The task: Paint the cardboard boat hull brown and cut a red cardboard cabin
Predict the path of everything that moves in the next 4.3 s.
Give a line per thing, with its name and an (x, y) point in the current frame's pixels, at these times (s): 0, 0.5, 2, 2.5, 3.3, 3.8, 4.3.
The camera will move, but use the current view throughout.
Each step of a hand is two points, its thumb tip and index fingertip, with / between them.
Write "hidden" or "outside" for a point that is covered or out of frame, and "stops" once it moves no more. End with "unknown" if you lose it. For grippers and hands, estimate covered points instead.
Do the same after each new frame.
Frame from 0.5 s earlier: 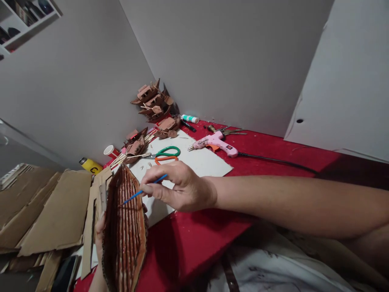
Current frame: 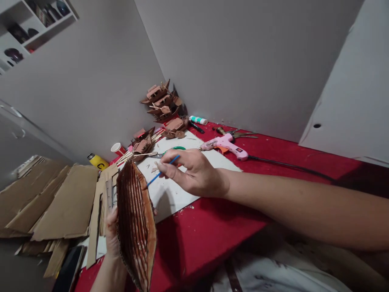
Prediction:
brown cardboard boat hull: (135, 223) hidden (130, 229) (131, 227) (128, 231) (130, 227) (129, 223)
blue paintbrush: (161, 172) (157, 178) (151, 199) (143, 210) (153, 273) (155, 258) (163, 273)
right hand: (160, 167)/(161, 173) (158, 177)/(157, 180) (148, 193)/(153, 197) (146, 211)/(143, 216) (158, 282)/(150, 291) (163, 268)/(157, 278) (167, 271)/(162, 281)

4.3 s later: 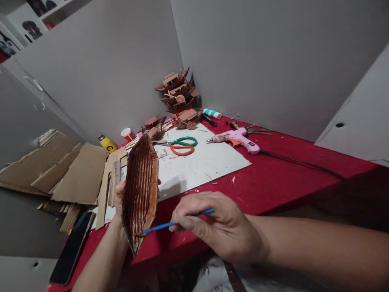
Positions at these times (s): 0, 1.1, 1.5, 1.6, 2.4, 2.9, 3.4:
brown cardboard boat hull: (140, 191) (141, 193) (89, 192) (82, 189) (98, 173) (137, 180) (171, 185)
blue paintbrush: (175, 222) (183, 192) (179, 159) (162, 154) (143, 151) stops
left hand: (127, 181)/(146, 170) (130, 179)/(144, 172) (65, 186)/(98, 162) (56, 186)/(84, 161) (83, 177)/(86, 167) (147, 184)/(129, 168) (176, 183)/(149, 168)
right hand: (179, 219)/(174, 226) (186, 195)/(181, 197) (183, 159)/(178, 159) (165, 151)/(163, 153) (153, 168)/(148, 155) (199, 192)/(185, 153) (236, 190)/(215, 158)

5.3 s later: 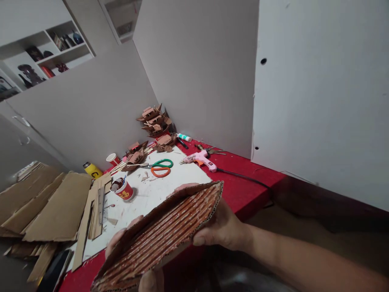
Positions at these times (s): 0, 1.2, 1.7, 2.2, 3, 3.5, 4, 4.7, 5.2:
brown cardboard boat hull: (161, 235) (158, 209) (177, 216) (184, 209) (164, 195) (164, 200) stops
left hand: (141, 262)/(122, 232) (106, 213)/(125, 199) (127, 176)/(143, 175) (130, 175)/(146, 172) (133, 184)/(142, 187) (122, 201)/(135, 200) (112, 214)/(105, 230) (119, 198)/(99, 191) (131, 186)/(103, 179)
right hand: (196, 243)/(179, 192) (175, 182)/(163, 176) (158, 178)/(152, 188) (161, 183)/(152, 195) (154, 179)/(156, 181) (167, 160)/(165, 167) (191, 186)/(197, 187) (200, 198)/(199, 181) (202, 197)/(199, 182)

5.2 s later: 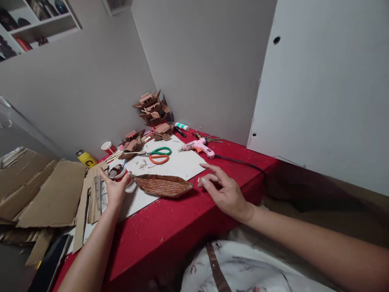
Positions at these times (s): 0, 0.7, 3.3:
right hand: (203, 179)/(199, 166) (206, 180)/(203, 165) (184, 148)/(181, 152)

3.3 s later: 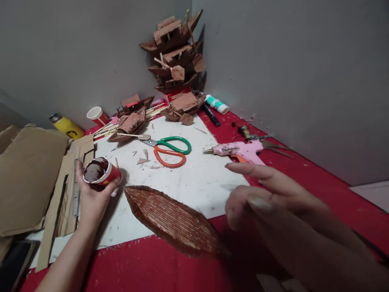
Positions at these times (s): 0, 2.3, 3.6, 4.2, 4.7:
left hand: (119, 177)/(79, 162) outside/(19, 291) (91, 230)/(96, 229) (89, 261)/(94, 249) (124, 214)/(123, 183)
right hand: (244, 190)/(226, 187) (205, 247)/(209, 204) (213, 249)/(219, 203) (199, 252)/(196, 208) (203, 231)/(205, 191)

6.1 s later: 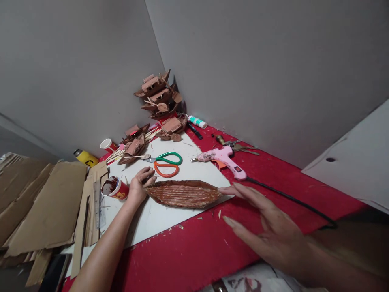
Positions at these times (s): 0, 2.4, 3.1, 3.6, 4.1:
brown cardboard boat hull: (184, 195) (186, 194) (180, 206) (168, 214) (157, 210)
right hand: (231, 212)/(233, 183) (247, 205)/(250, 170) (218, 198)/(213, 175) (214, 197)/(202, 174) (219, 237)/(193, 175)

